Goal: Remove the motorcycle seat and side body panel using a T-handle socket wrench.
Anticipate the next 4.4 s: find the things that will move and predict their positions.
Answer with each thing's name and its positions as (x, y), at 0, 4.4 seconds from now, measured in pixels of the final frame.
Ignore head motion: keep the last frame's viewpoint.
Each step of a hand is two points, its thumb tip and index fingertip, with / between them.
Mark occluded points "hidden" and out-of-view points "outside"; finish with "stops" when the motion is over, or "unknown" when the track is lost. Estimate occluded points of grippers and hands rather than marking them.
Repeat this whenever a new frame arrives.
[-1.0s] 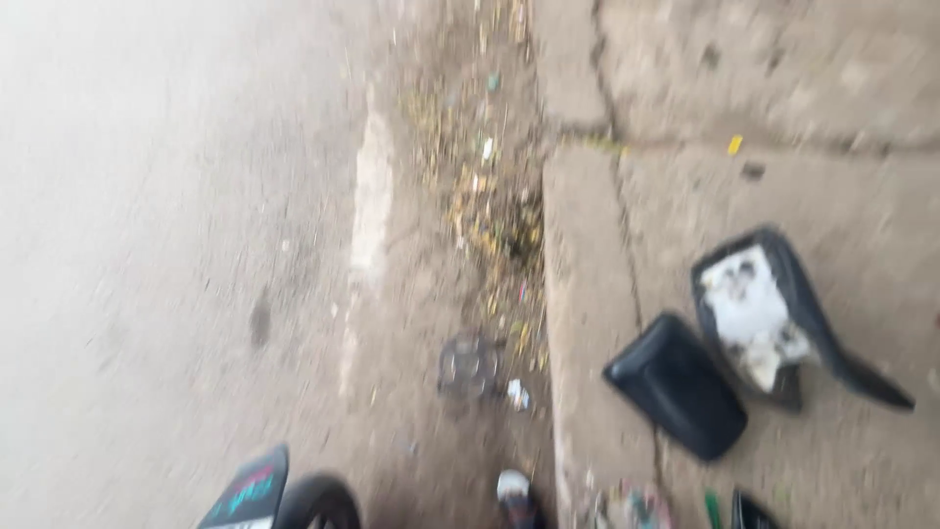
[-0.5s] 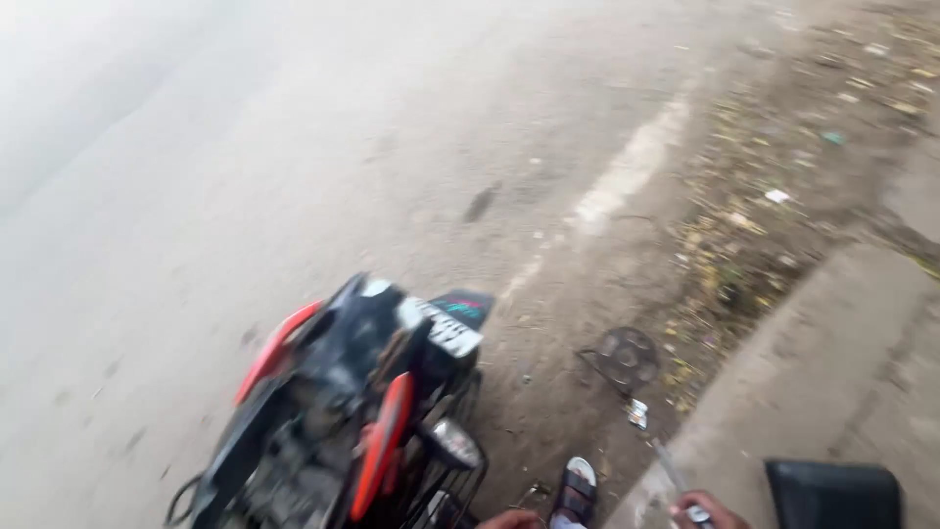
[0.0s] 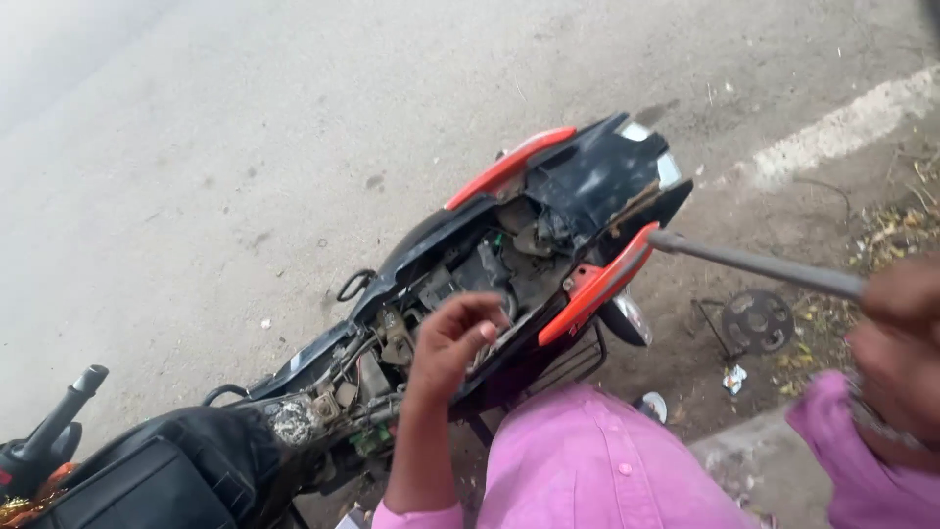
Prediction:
metal T-handle socket wrench: (822, 279) (479, 244)
left hand: (504, 337)/(510, 309) (711, 369)/(736, 358)
right hand: (882, 234)/(898, 233) (385, 324)/(362, 261)

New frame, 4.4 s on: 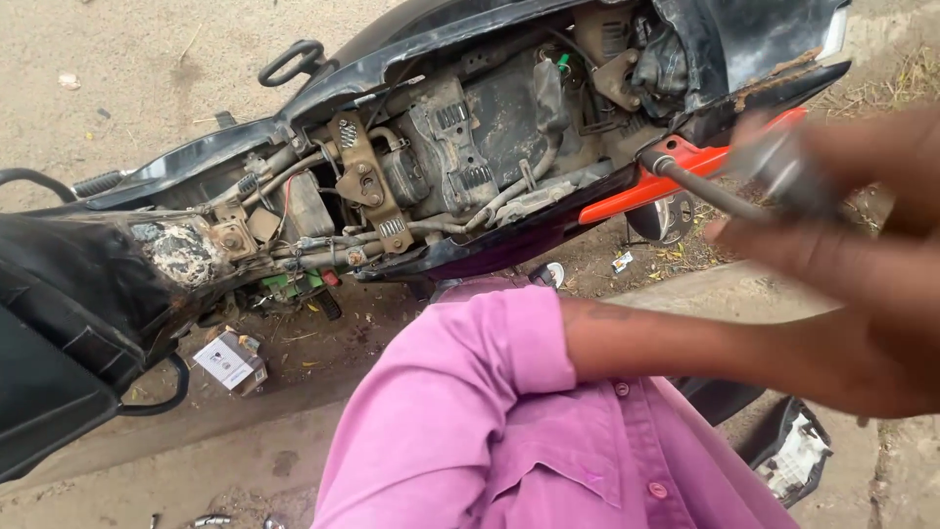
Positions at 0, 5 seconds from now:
metal T-handle socket wrench: (771, 184) (935, 81)
left hand: outside (796, 159)/(847, 105)
right hand: (758, 306)/(796, 196) outside

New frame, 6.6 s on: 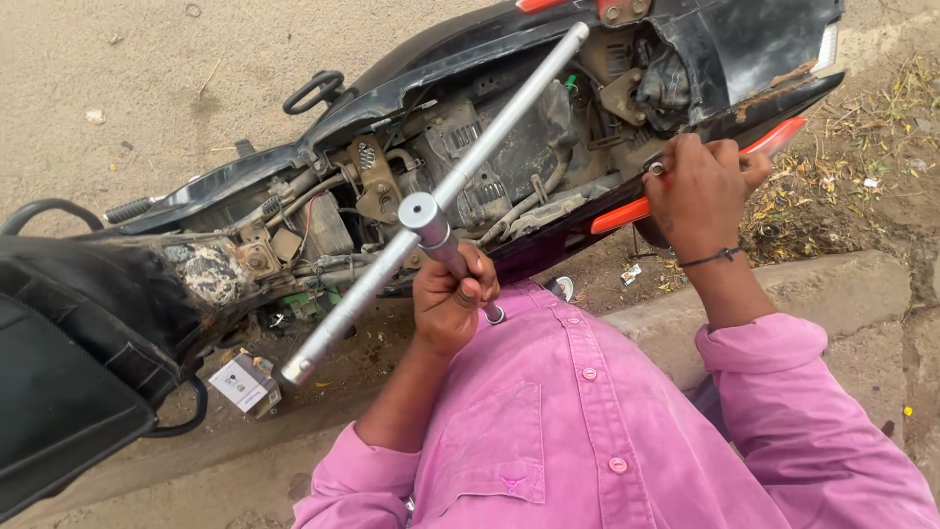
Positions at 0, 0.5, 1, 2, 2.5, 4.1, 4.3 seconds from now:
metal T-handle socket wrench: (432, 232) (441, 261) (505, 228) (647, 210) (695, 204) outside outside
small metal bolt: (655, 169) (713, 205) hidden hidden hidden hidden hidden
left hand: (469, 283)/(477, 267) (460, 307)/(476, 295) (543, 300)/(522, 293) unknown
right hand: (646, 182)/(670, 162) (700, 213)/(702, 206) (629, 355)/(626, 353) (561, 439)/(561, 442) (581, 387)/(583, 382) unknown

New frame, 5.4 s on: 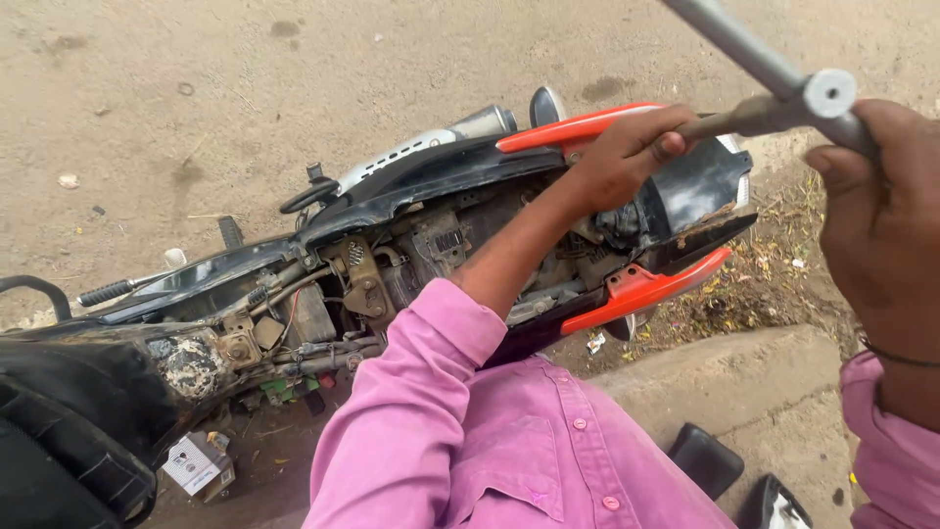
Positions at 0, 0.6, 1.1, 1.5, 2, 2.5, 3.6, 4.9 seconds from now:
metal T-handle socket wrench: (778, 112) (760, 90) (827, 171) (706, 133) (786, 123) (685, 211) (792, 94) (800, 106)
left hand: (676, 137)/(675, 149) (591, 97)/(634, 46) (637, 385)/(671, 361) (742, 371)/(759, 359) (815, 351)/(827, 352) (699, 339)/(726, 333) (594, 257)/(584, 232) (688, 170)/(712, 139)
right hand: (844, 172)/(863, 134) (820, 137)/(862, 118) (809, 74)/(834, 68) (639, 37)/(635, 24) (763, 94)/(800, 55) (797, 180)/(762, 154) (808, 128)/(802, 79) (795, 182)/(769, 152)

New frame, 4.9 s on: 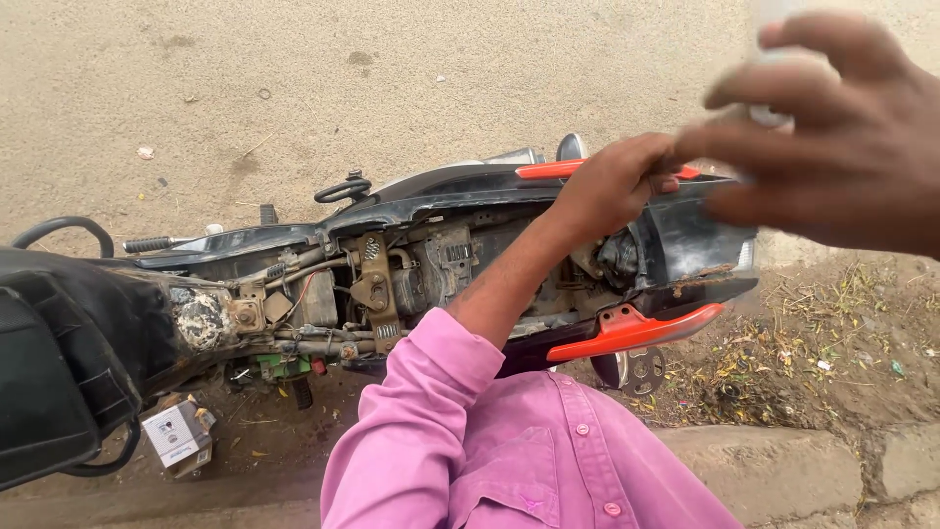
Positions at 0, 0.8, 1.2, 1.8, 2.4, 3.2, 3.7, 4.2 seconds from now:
metal T-handle socket wrench: (756, 115) (735, 128) (742, 138) (753, 231) (706, 84) (708, 114) (622, 163) (575, 116)
left hand: (664, 176)/(687, 148) (675, 172)/(676, 160) (679, 186)/(680, 171) (665, 230)/(667, 207) (659, 177)/(651, 166) (672, 200)/(671, 181) (655, 200)/(663, 185) (662, 193)/(658, 190)
right hand: (737, 174)/(713, 141) (837, 208)/(843, 171) unknown

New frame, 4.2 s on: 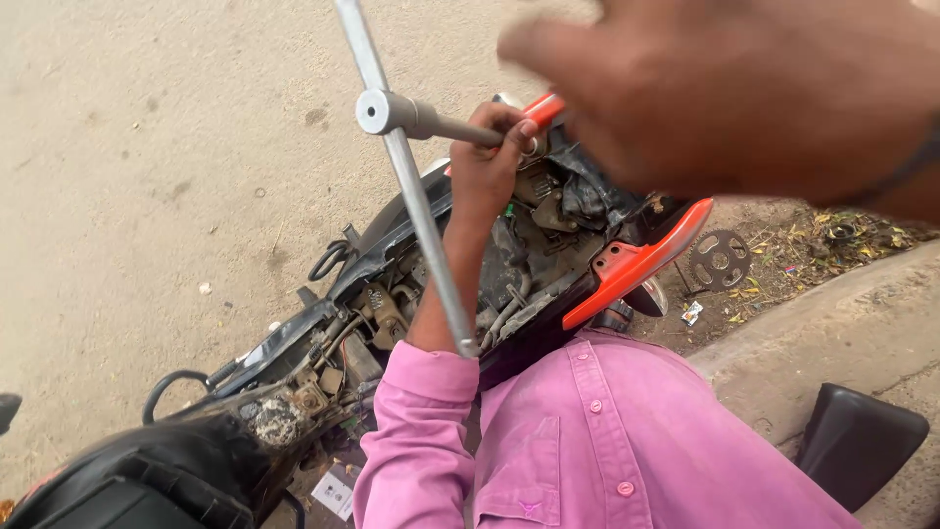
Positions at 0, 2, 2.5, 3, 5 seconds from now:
metal T-handle socket wrench: (408, 118) (621, 76) (664, 58) (406, 28) (666, 117)
left hand: (536, 127)/(532, 126) (572, 132)/(556, 112) (578, 129)/(568, 113) (569, 139)/(568, 94) (559, 148)/(551, 130)

